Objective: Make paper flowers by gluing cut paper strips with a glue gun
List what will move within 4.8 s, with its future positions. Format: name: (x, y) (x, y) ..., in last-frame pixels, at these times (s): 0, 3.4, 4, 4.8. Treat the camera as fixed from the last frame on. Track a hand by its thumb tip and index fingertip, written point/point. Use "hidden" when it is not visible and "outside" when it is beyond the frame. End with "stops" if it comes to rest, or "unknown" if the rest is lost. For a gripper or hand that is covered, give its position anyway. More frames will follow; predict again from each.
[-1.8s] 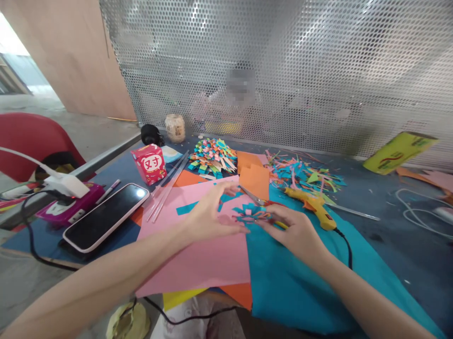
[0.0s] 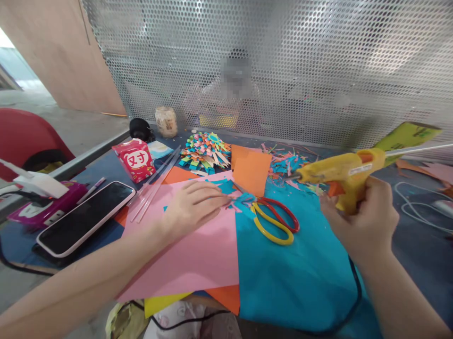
blue and pink paper flower: (230, 196) (228, 190) (223, 191) (246, 210)
yellow hot glue gun: (345, 172) (326, 202) (319, 201) (310, 200)
left hand: (222, 205)/(229, 203) (216, 194)/(221, 193) (218, 194)/(217, 193) (227, 213)/(233, 210)
right hand: (320, 194)/(347, 190) (311, 210)/(326, 207) unknown

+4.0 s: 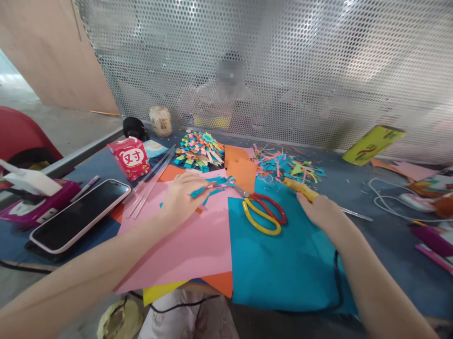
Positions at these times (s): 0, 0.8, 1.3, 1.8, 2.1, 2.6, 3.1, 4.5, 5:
blue and pink paper flower: (217, 186) (238, 202) (234, 200) (242, 208) (239, 213) (239, 214) (240, 213) (238, 206) (246, 200)
left hand: (212, 189)/(211, 189) (220, 205)/(225, 202) (221, 202)/(225, 202) (222, 208)/(229, 209) (224, 212)/(230, 214) (224, 212)/(232, 214) (224, 211)/(231, 213) (230, 208)/(226, 205) (227, 208)/(221, 190)

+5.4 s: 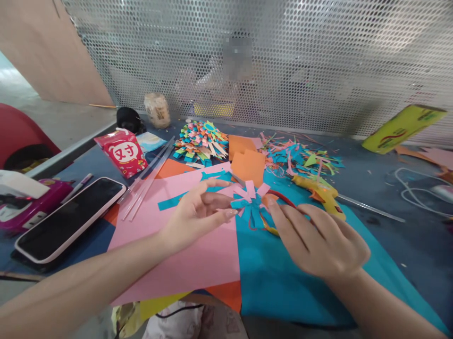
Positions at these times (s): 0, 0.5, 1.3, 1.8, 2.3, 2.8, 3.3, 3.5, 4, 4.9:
blue and pink paper flower: (250, 202) (246, 205) (255, 217) (255, 220) stops
left hand: (238, 214)/(230, 186) (239, 225)/(232, 181) (239, 224)/(235, 186) (243, 226)/(239, 200) (241, 230)/(239, 202) (239, 227)/(238, 203) (239, 227)/(238, 205) (241, 227)/(238, 203) (237, 220)/(233, 196) (236, 218)/(234, 200)
right hand: (272, 208)/(264, 207) (267, 217)/(258, 215) (262, 214)/(266, 219) (266, 220)/(264, 223) (265, 219)/(261, 220) (265, 221)/(261, 221) (264, 220)/(260, 220) (266, 220)/(261, 221) (271, 222)/(266, 223) (270, 226)/(263, 227)

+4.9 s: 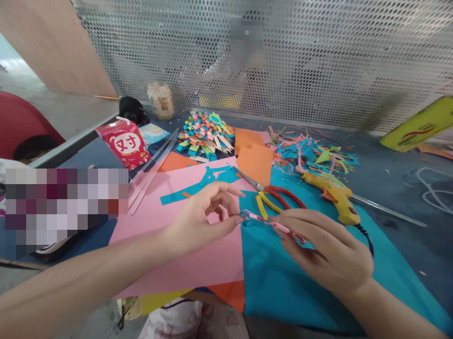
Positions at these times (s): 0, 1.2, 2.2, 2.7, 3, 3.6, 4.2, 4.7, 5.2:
blue and pink paper flower: (263, 221) (248, 205) (263, 216) (260, 218) (260, 218) (260, 218) (259, 238) (261, 232) (257, 219)
left hand: (242, 216)/(240, 197) (238, 201)/(225, 179) (243, 224)/(232, 186) (239, 211)/(242, 188) (240, 218)/(244, 189) (240, 220)/(245, 191) (248, 259)/(252, 279) (248, 249)/(259, 231) (237, 223)/(242, 195)

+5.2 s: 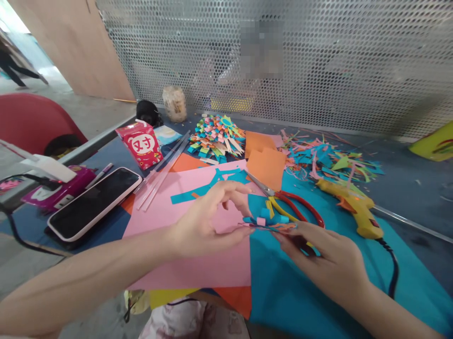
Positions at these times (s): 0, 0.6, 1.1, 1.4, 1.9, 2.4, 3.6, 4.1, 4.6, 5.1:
blue and pink paper flower: (268, 224) (267, 237) (262, 245) (258, 242) (257, 219) (264, 203) (263, 237) (263, 238) (274, 248) (257, 232)
left hand: (247, 227)/(253, 199) (265, 242)/(271, 223) (263, 240)/(271, 230) (260, 235)/(261, 225) unknown
right hand: (279, 228)/(283, 241) (273, 242)/(272, 249) (272, 246)/(269, 255) (273, 247)/(271, 258) (279, 225)/(273, 228) (284, 216)/(288, 220) (272, 238)/(273, 247) (277, 242)/(275, 251) (275, 246)/(274, 251) (276, 242)/(279, 251)

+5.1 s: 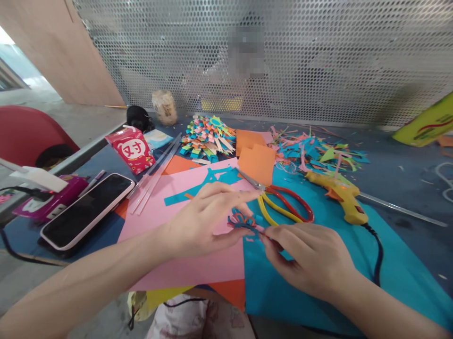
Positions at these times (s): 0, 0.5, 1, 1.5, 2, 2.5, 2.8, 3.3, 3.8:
blue and pink paper flower: (246, 226) (250, 231) (246, 232) (257, 232) (253, 242) (250, 244) (249, 243) (263, 206) (261, 197)
left hand: (248, 229)/(261, 199) (246, 222)/(266, 208) (244, 225)/(265, 212) (223, 186)/(228, 183) (238, 221)/(243, 201) (238, 236)/(244, 202) (239, 237)/(244, 202) (228, 197)/(227, 184) (246, 213)/(240, 203)
right hand: (265, 234)/(269, 243) (265, 234)/(262, 237) (265, 239)/(266, 246) (287, 255)/(271, 246) (279, 265)/(267, 265) (281, 271)/(267, 271) (281, 274)/(269, 270) (272, 206)/(280, 214) (267, 203)/(271, 211)

